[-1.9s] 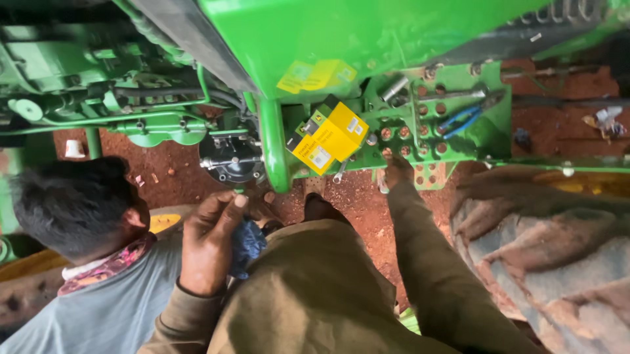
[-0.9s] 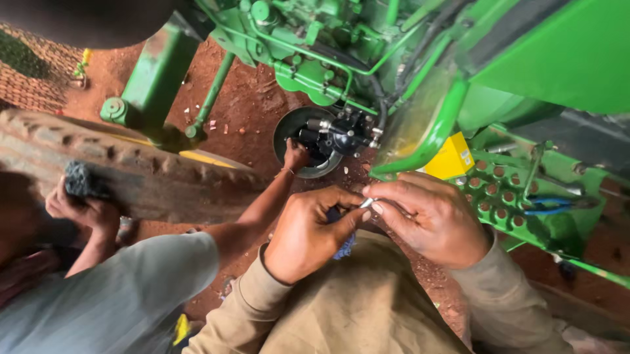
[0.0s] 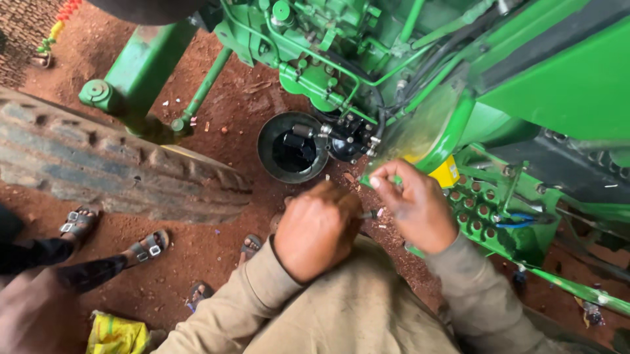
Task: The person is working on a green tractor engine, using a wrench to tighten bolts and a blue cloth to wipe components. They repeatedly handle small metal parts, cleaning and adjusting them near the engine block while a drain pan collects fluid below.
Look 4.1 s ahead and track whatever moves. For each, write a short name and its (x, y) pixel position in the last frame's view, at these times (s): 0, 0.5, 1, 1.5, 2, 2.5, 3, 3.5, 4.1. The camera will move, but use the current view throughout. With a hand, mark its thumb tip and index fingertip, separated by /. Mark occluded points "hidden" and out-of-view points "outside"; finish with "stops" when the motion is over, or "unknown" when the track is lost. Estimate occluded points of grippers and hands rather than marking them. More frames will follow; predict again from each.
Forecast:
blue cloth: hidden hidden (334, 192) (350, 219) (345, 229) (348, 224) (349, 225) (346, 236) (356, 188)
long metal bolt with green head: (366, 214) (353, 196) (354, 181) (359, 175) (357, 175) (354, 177) (353, 181) (359, 178) (307, 148)
long metal bolt with green head: hidden (393, 190) (384, 197) (375, 220) (375, 221) (375, 222) (375, 222) hidden hidden
left hand: (358, 223)/(350, 217) (356, 207)/(346, 198) (355, 190)/(346, 183) (363, 189)/(358, 188) (364, 188)/(357, 195) (361, 189)/(351, 194) (362, 194)/(346, 193) (366, 194)/(371, 198) (307, 143)/(321, 150)
right hand: (374, 182)/(376, 180) (371, 197)/(359, 189) (363, 186)/(357, 176) (373, 174)/(358, 169) (371, 173)/(364, 174) (366, 175)/(360, 174) (366, 178)/(369, 184) (374, 174)/(371, 179) (363, 185)/(347, 172)

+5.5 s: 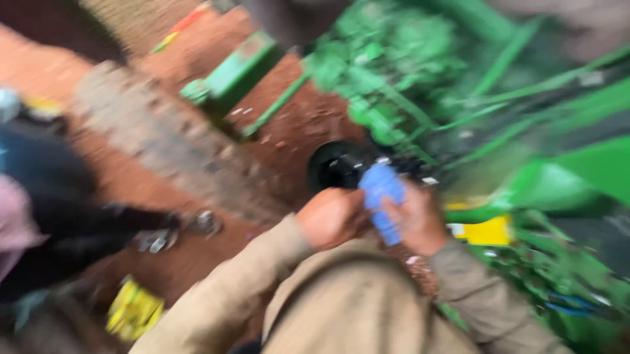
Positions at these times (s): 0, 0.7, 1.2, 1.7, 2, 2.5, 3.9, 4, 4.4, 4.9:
blue cloth: (382, 197) (428, 173) (429, 162) (429, 149) (426, 161) (410, 195) (448, 199) (450, 198) (460, 171) (441, 195)
long metal bolt with green head: hidden hidden hidden hidden hidden hidden (400, 193) (397, 216) (406, 196) (394, 217)
left hand: (365, 219)/(357, 213) (385, 206)/(389, 197) outside outside (177, 255)/(180, 245) (389, 220)/(383, 213) (397, 188)/(410, 212) (402, 199)/(414, 222) (394, 197)/(404, 219) (401, 206)/(407, 226)
right hand: (383, 199)/(381, 189) (424, 155)/(429, 148) unknown

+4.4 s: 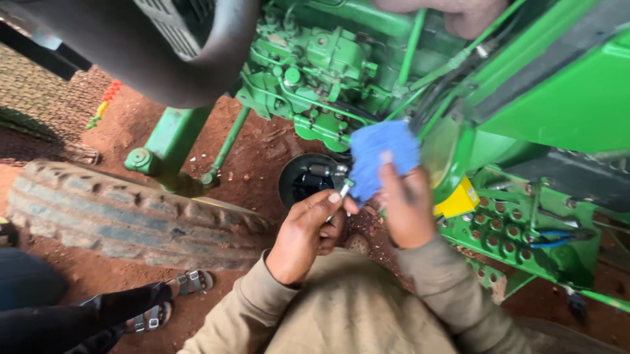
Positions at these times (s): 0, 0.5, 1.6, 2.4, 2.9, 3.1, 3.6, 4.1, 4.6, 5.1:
blue cloth: (382, 155) (372, 183) (397, 186) (353, 214) (360, 209) (358, 208) (363, 211) (356, 213) (357, 215) (365, 213)
long metal bolt with green head: (343, 194) (339, 217) (344, 206) (333, 188) (342, 189) (342, 190) (346, 190) (341, 193) (343, 193) (348, 189)
left hand: (332, 199)/(349, 215) (341, 204)/(354, 221) (335, 208)/(345, 225) (326, 186)/(346, 184) (335, 185)/(344, 183) (337, 185)/(350, 186) (335, 191)/(339, 187) (334, 185)/(348, 168) (335, 185)/(347, 169) (336, 182)/(350, 164)
right hand: (377, 163)/(369, 163) (367, 200)/(358, 199) (391, 196)/(389, 191) (341, 220)/(337, 212) (345, 217)/(349, 212) (344, 221)/(351, 214) (349, 219)/(349, 216) (342, 220)/(343, 212) (342, 221)/(347, 211) (353, 218)/(349, 216)

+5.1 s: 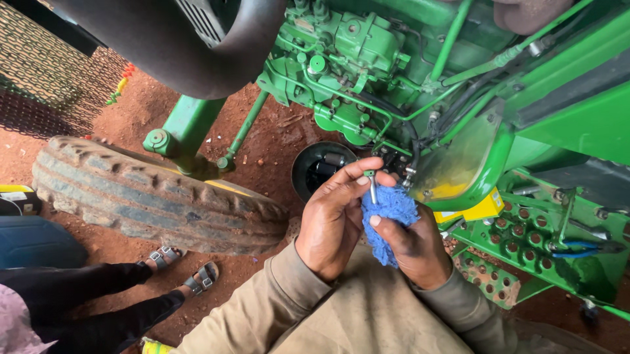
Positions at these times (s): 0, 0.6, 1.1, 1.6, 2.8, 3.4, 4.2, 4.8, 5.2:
blue cloth: (388, 213) (389, 210) (381, 213) (390, 209) (389, 207) (387, 207) (385, 207) (383, 209) (408, 195)
long metal bolt with green head: (372, 188) (372, 194) (362, 190) (365, 188) (364, 184) (359, 185) (357, 184) (356, 191) (342, 183)
left hand: (361, 180)/(377, 162) (365, 186)/(368, 172) (351, 194)/(360, 175) (356, 185)/(348, 174) (356, 184)/(348, 176) (353, 180)/(341, 171) (348, 183)/(353, 180) (340, 170)/(340, 176) (332, 167)/(356, 170)
right hand: (376, 219)/(371, 216) (372, 221)/(378, 213) (365, 225)/(379, 210) (374, 217)/(375, 214) (375, 211)/(372, 217) (374, 211)/(369, 218) (373, 211)/(365, 210) (367, 223)/(371, 219) (393, 196)/(388, 188)

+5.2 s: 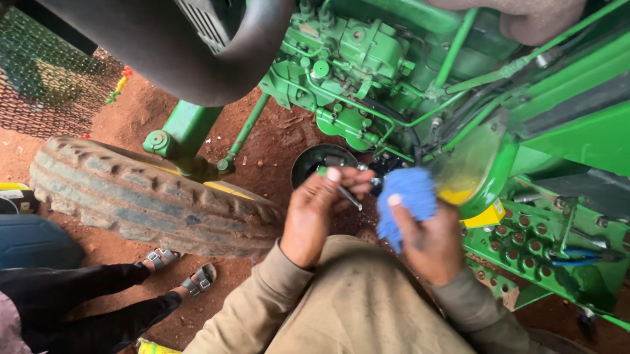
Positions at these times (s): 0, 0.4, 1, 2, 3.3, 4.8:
blue cloth: (407, 200) (346, 201) (347, 239) (348, 240) (357, 262) (371, 254)
long metal bolt with green head: (342, 189) (333, 174) (345, 197) (347, 200) (318, 284) (318, 284)
long metal bolt with green head: hidden hidden (385, 212) (377, 202) (370, 208) (390, 201)
left hand: (331, 171)/(355, 174) (337, 175)/(351, 179) (361, 207)/(356, 209) (355, 203)/(359, 218) (373, 225)/(378, 224) (379, 215)/(388, 230)
right hand: (392, 201)/(387, 192) (346, 224)/(354, 214) (397, 185)/(385, 176) (386, 193)/(376, 194) (356, 264)/(358, 244) (403, 199)/(390, 198)

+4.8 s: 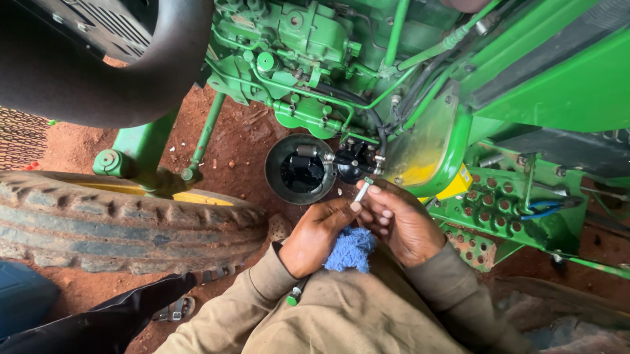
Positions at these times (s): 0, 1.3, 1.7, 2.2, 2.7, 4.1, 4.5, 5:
long metal bolt with green head: (362, 192) (359, 190) (360, 191) (360, 190) (359, 191) (370, 217) stops
left hand: (352, 209)/(364, 222) (354, 206)/(366, 220) (354, 206)/(366, 221) (354, 206)/(368, 219) (355, 206)/(373, 225) (354, 212)/(350, 199) stops
right hand: (374, 188)/(362, 189) (372, 185)/(355, 185) (373, 185)/(356, 186) (373, 184)/(357, 186) (368, 192)/(355, 190) (373, 228)/(382, 221) (368, 226)/(373, 217) (370, 223)/(375, 218)

